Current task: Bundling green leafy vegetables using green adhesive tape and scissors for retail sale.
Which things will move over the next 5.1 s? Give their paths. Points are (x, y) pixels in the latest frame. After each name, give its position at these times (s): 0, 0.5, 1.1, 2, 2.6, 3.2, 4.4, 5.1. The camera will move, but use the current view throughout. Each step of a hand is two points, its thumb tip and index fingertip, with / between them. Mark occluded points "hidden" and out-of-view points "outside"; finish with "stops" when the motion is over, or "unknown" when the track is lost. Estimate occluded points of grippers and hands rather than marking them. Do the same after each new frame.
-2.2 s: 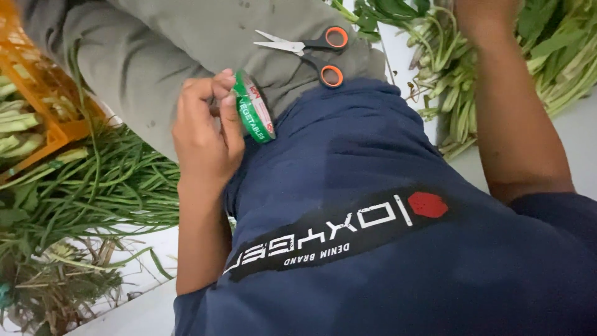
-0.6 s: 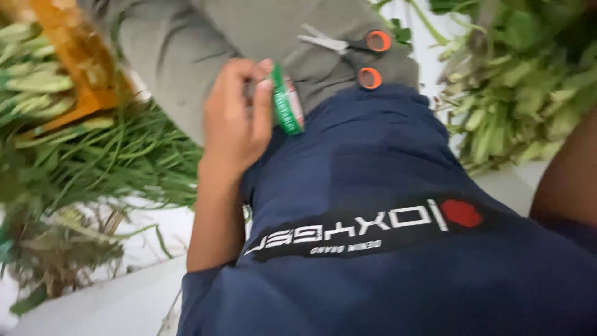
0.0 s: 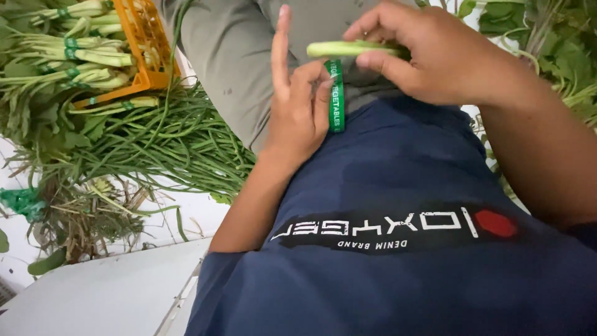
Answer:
green printed tape roll: (334, 96) (337, 104) (341, 108) (343, 114) (339, 118) (341, 108) (339, 100) (337, 105)
bunch of leafy greens: (378, 49) (362, 62) (378, 66) (369, 77) (372, 88) (374, 93) (378, 108) (373, 98)
left hand: (332, 75)/(326, 71) (336, 76)/(330, 72) (340, 80)/(330, 65) (355, 118)/(327, 50) (349, 105)/(334, 79) (356, 124)/(331, 74) (355, 152)/(328, 97) (343, 122)/(329, 98)
right hand: (371, 62)/(356, 35) (357, 74)/(343, 54) (353, 78)/(345, 64) (360, 87)/(357, 80) (361, 105)/(348, 81) (356, 104)/(350, 92) (358, 124)/(355, 108) (356, 110)/(356, 96)

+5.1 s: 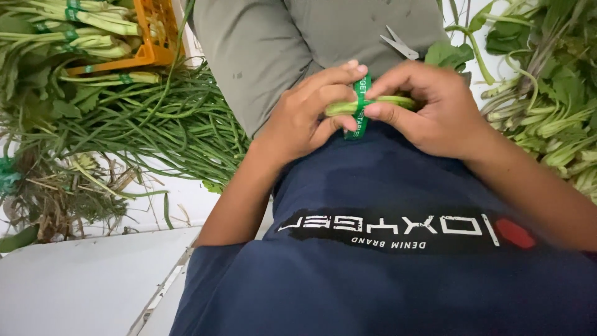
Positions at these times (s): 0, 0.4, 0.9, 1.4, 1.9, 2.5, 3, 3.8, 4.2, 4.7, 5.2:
green printed tape roll: (356, 105) (356, 103) (358, 97) (352, 99) (340, 87) (338, 100) (350, 109) (355, 93) (357, 91) (353, 99) (324, 110)
black and orange scissors: (413, 56) (413, 56) (413, 56) (413, 56) (413, 56) (413, 56) (413, 56) (413, 56) (422, 68) (452, 69) (549, 88)
bunch of leafy greens: (394, 103) (390, 103) (390, 109) (395, 126) (393, 150) (387, 136) (380, 116) (376, 58) (381, 59) (385, 58) (361, 68)
left hand: (359, 122)/(351, 97) (359, 123)/(341, 96) (363, 138)/(337, 108) (370, 122)/(369, 83) (372, 115)/(379, 114) (365, 128)/(356, 90) (364, 171)/(356, 97) (343, 92)/(337, 84) (344, 89)/(346, 72) (340, 83)/(346, 61) (322, 82)/(333, 66)
right hand: (374, 112)/(377, 99) (379, 116)/(371, 94) (373, 136)/(369, 93) (380, 130)/(381, 133) (385, 167)/(378, 172) (372, 148)/(375, 140) (366, 130)/(361, 116) (447, 54)/(456, 26) (431, 80)/(437, 50) (458, 94)/(459, 47) (521, 118)/(526, 68)

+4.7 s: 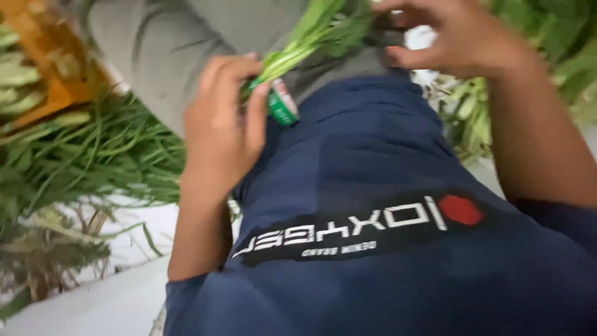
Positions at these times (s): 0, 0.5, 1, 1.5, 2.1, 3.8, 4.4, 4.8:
green printed tape roll: (280, 101) (253, 120) (257, 124) (259, 126) (260, 126) (260, 92) (253, 94) (254, 97)
black and orange scissors: (387, 33) (489, 28) (336, 80) (338, 78) (319, 83) (254, 108) (310, 79) (307, 38)
bunch of leafy greens: (298, 49) (274, 67) (279, 72) (283, 77) (277, 70) hidden hidden hidden
left hand: (262, 87)/(258, 63) (241, 92)/(245, 73) (246, 93)/(252, 75) (249, 92)/(254, 80) (246, 87)/(253, 72) unknown
right hand: (399, 58)/(388, 8) (471, 64)/(462, 11) (377, 96)/(352, 62) (375, 98)/(353, 57) (361, 87)/(337, 64) (321, 120)/(272, 93) (335, 86)/(323, 27) (356, 68)/(351, 59)

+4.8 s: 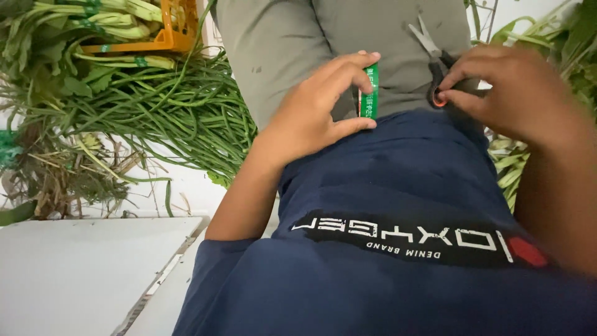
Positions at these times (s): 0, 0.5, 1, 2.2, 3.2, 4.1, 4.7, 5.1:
green printed tape roll: (368, 91) (380, 103) (379, 107) (378, 100) (390, 92) (389, 82) stops
black and orange scissors: (437, 58) (457, 63) stops
left hand: (370, 128)/(367, 91) (383, 149)/(386, 85) (379, 143)/(392, 83) (386, 135)/(378, 89) (388, 159)/(406, 74) (394, 120)/(385, 52) (391, 115)/(378, 49) (393, 117)/(378, 49)
right hand: (450, 102)/(449, 92) (391, 132)/(394, 120) (387, 149)/(389, 134) (391, 137)/(386, 131) (397, 137)/(393, 117) (415, 105)/(393, 105) (409, 114)/(387, 96) (415, 113)/(388, 95)

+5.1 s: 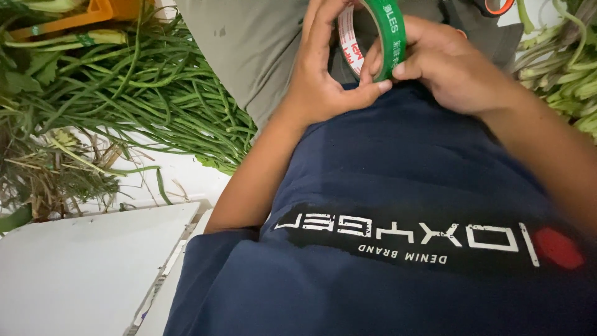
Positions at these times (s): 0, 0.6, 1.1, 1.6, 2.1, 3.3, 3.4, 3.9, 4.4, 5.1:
green printed tape roll: (372, 37) (375, 35) (374, 35) (372, 31) (376, 30) (377, 33) (377, 32) (362, 20) (357, 40) (354, 44)
left hand: (383, 81)/outside (384, 81)/outside (383, 81)/outside (382, 79)/outside (386, 76)/outside (387, 79)/outside (387, 77)/outside (371, 64)/outside (364, 78)/(377, 35) (349, 54)/outside
right hand: (408, 73)/(374, 54) (401, 78)/(384, 60) (411, 72)/(378, 48) (405, 74)/(373, 37) (403, 73)/(388, 52) (415, 67)/(384, 39) (413, 70)/(384, 40) (377, 77)/(368, 58) (377, 90)/(373, 78) (380, 96)/(377, 83)

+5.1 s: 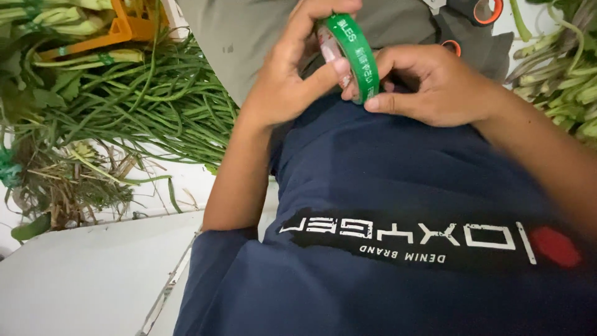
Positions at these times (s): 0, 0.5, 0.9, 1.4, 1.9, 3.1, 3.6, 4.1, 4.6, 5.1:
green printed tape roll: (348, 58) (352, 61) (348, 61) (349, 56) (350, 56) (353, 66) (351, 59) (399, 37) (411, 37) (360, 42)
left hand: (343, 68)/(346, 12) (347, 45)/(361, 19) (342, 45)/(350, 17) (345, 34)/(344, 18) (349, 37)/(341, 23) (359, 54)/(348, 35) (328, 24)/(344, 14) outside/(380, 1) outside/(425, 11) outside/(355, 14)
right hand: (374, 106)/(372, 93) (372, 96)/(355, 87) (373, 101)/(350, 83) (381, 92)/(363, 80) (392, 84)/(367, 75) (393, 93)/(364, 90) (379, 109)/(355, 92) (417, 135)/(366, 82) (398, 147)/(341, 55) (385, 129)/(355, 95)

